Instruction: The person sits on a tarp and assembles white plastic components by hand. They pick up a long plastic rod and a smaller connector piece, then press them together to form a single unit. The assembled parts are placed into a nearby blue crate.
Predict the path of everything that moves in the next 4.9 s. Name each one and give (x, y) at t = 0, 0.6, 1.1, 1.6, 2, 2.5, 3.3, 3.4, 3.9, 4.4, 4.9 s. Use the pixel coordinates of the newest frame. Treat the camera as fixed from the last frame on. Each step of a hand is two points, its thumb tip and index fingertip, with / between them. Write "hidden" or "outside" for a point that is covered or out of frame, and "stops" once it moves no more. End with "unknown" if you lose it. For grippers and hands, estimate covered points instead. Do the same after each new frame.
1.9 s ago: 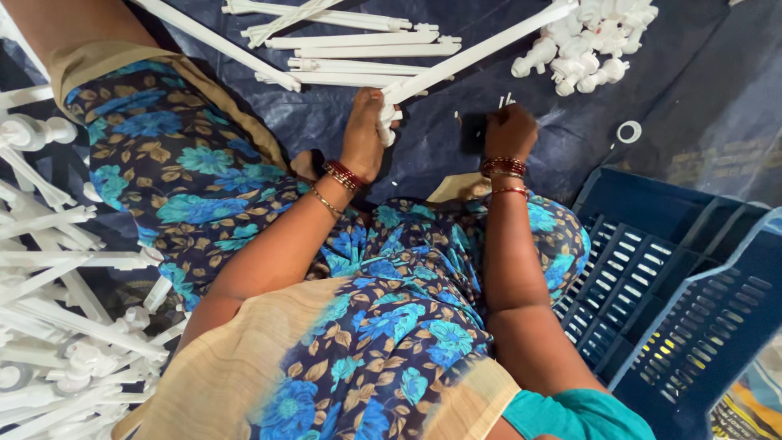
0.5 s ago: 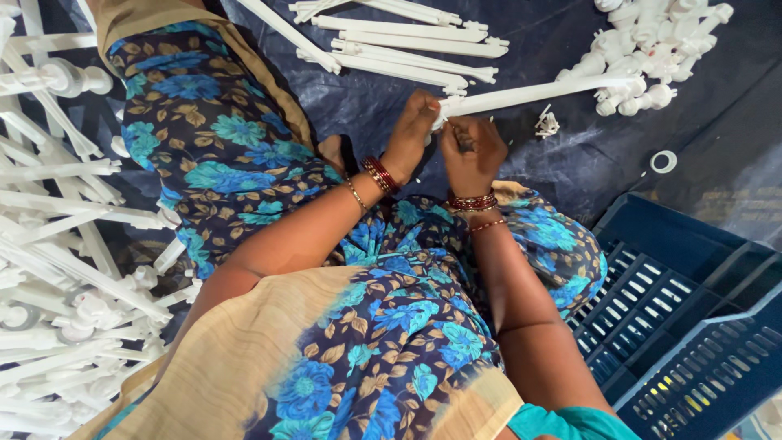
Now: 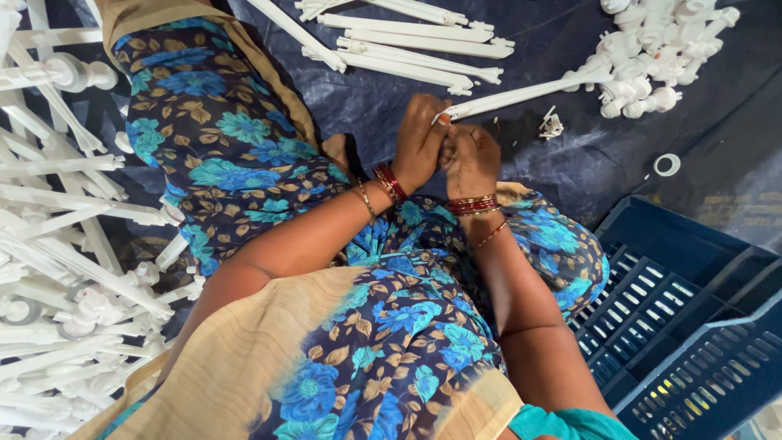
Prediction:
long white plastic rod: (525, 94) (522, 154) (514, 168) outside hidden hidden hidden hidden hidden hidden hidden
white plastic connector: (437, 117) (444, 118) (444, 125) (176, 46) hidden hidden hidden hidden hidden hidden hidden
left hand: (442, 121)/(447, 106) (450, 114)/(451, 110) (466, 143)/(452, 115) (246, 64)/(153, 30) (263, 415)/(293, 359) outside outside outside outside unknown
right hand: (458, 128)/(456, 133) (440, 137)/(466, 109) (454, 139)/(460, 120) (522, 124)/(562, 103) (494, 138)/(509, 123) (488, 123)/(498, 116) (488, 129)/(500, 117) (486, 127)/(500, 114) (482, 119)/(498, 105) stops

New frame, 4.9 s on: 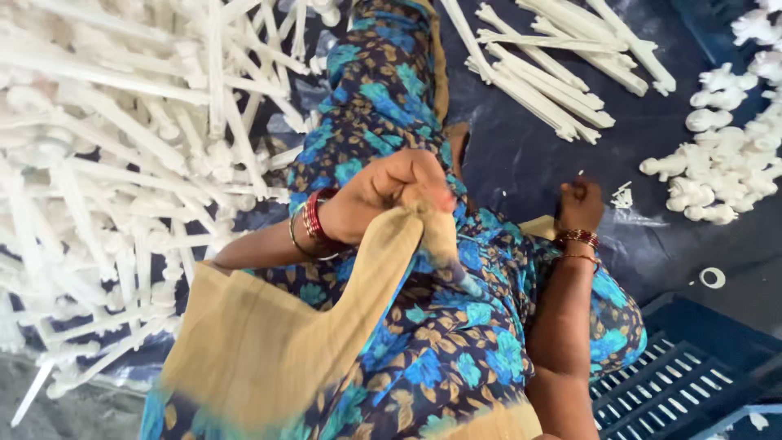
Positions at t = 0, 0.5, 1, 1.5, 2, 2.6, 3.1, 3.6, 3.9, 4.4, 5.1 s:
left hand: (415, 225)/(447, 185) (400, 186)/(412, 178) (383, 170)/(397, 168) (412, 106)/(428, 115) (508, 255)/(505, 245) (532, 90)/(539, 81) outside outside outside outside (746, 123)/outside
right hand: (563, 188)/(577, 183) (559, 179)/(573, 175) (560, 179)/(575, 175) (554, 186)/(571, 166) (543, 198)/(554, 186) (547, 186)/(561, 175) (547, 193)/(558, 184) (553, 188)/(566, 180) stops

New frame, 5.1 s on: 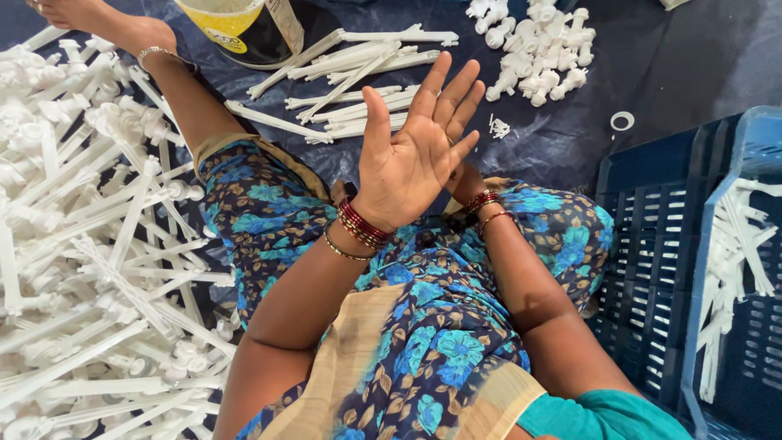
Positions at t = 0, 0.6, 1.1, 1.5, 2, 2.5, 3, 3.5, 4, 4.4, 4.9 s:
left hand: (356, 100)/(442, 60) (474, 236)/(491, 196) (156, 38)/(127, 24) unknown
right hand: (436, 174)/(438, 157) (428, 172)/(433, 159) (437, 173)/(444, 161) (417, 184)/(423, 174) (417, 190)/(424, 180) (425, 188)/(428, 177) (420, 198)/(424, 188) (419, 199)/(423, 189) (421, 188)/(423, 180) (352, 246)/(352, 226) (393, 167)/(390, 144)

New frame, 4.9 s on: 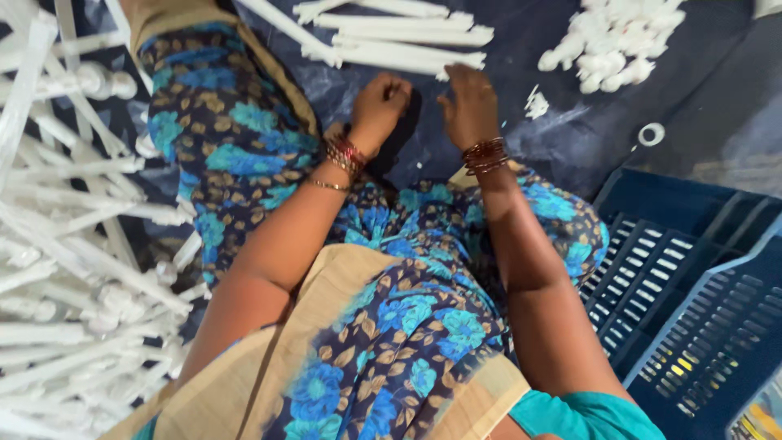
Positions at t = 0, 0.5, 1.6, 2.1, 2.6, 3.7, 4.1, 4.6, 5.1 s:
long white plastic rod: (376, 60) (376, 60) (494, 72) (493, 123) (498, 135) (512, 138) (525, 131) (489, 49) (505, 51)
white plastic connector: hidden hidden (405, 68) (427, 111) (429, 116) (438, 119) (437, 122) (408, 101) (414, 109)
left hand: (407, 91)/(403, 93) (403, 88)/(406, 86) (425, 80)/(416, 54) (444, 124)/(442, 109) (446, 127)/(443, 108) (448, 127)/(445, 112) (446, 126)/(443, 108) (404, 82)/(408, 88) (408, 90)/(413, 94)
right hand: (433, 98)/(441, 66) (483, 59)/(509, 40) (547, 83)/(559, 72) (469, 117)/(471, 99) (455, 126)/(460, 100) (458, 127)/(458, 108) (453, 126)/(453, 109) (532, 108)/(545, 102) (532, 106)/(537, 109)

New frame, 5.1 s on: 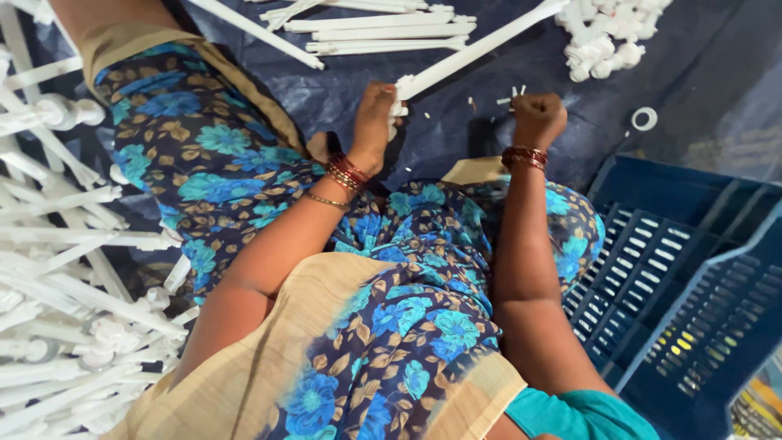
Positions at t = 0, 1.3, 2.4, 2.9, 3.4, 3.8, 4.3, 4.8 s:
long white plastic rod: (486, 45) (498, 77) (487, 154) (462, 99) (365, 150) (279, 197) (155, 263) (155, 263)
white plastic connector: (397, 110) (410, 116) (415, 123) (391, 80) (308, 158) (232, 231) (121, 336) (121, 336)
long white plastic rod: (354, 4) (354, 4) (354, 4) (354, 4) (354, 4) (495, 8) (510, 32) (563, 40)
left hand: (389, 91)/(395, 94) (414, 111)/(416, 107) (429, 112)/(422, 110) (358, 66)/(359, 61) (351, 63)/(366, 74) (363, 64)/(378, 74) (404, 76)/(415, 79) (425, 103)/(429, 89)
right hand: (518, 97)/(523, 100) (423, 121)/(424, 124) (423, 137)/(436, 123) (479, 113)/(497, 105) (393, 15)/outside (544, 11)/outside (459, 110)/(469, 99) (497, 112)/(537, 74)

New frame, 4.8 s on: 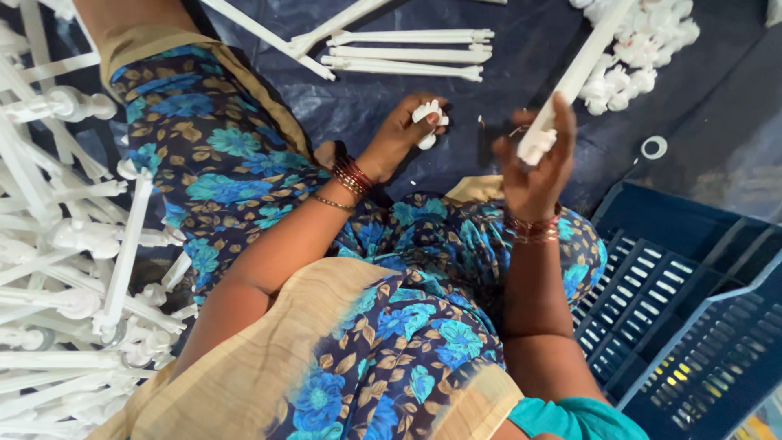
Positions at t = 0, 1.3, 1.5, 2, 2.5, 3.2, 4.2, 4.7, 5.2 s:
long white plastic rod: (579, 71) (511, 162) (509, 161) (522, 147) (522, 140) (471, 64) (518, 68) (524, 73) (524, 95)
white plastic connector: (429, 122) (436, 130) (436, 131) (436, 135) (431, 133) (406, 116) (419, 131) (422, 136) (427, 129)
left hand: (436, 120)/(440, 105) (451, 138)/(448, 121) (452, 138)/(446, 122) (453, 140)/(445, 126) (449, 137)/(445, 123) (400, 96)/(402, 101) (413, 109)/(421, 111) (417, 119)/(422, 116) (432, 127)/(434, 118)
right hand: (508, 136)/(551, 102) (461, 138)/(463, 121) (460, 138)/(461, 121) (463, 136)/(458, 123) (458, 133)/(453, 123) (533, 117)/(539, 117) (433, 127)/(435, 118) (432, 132)/(437, 126) (444, 136)/(442, 138)

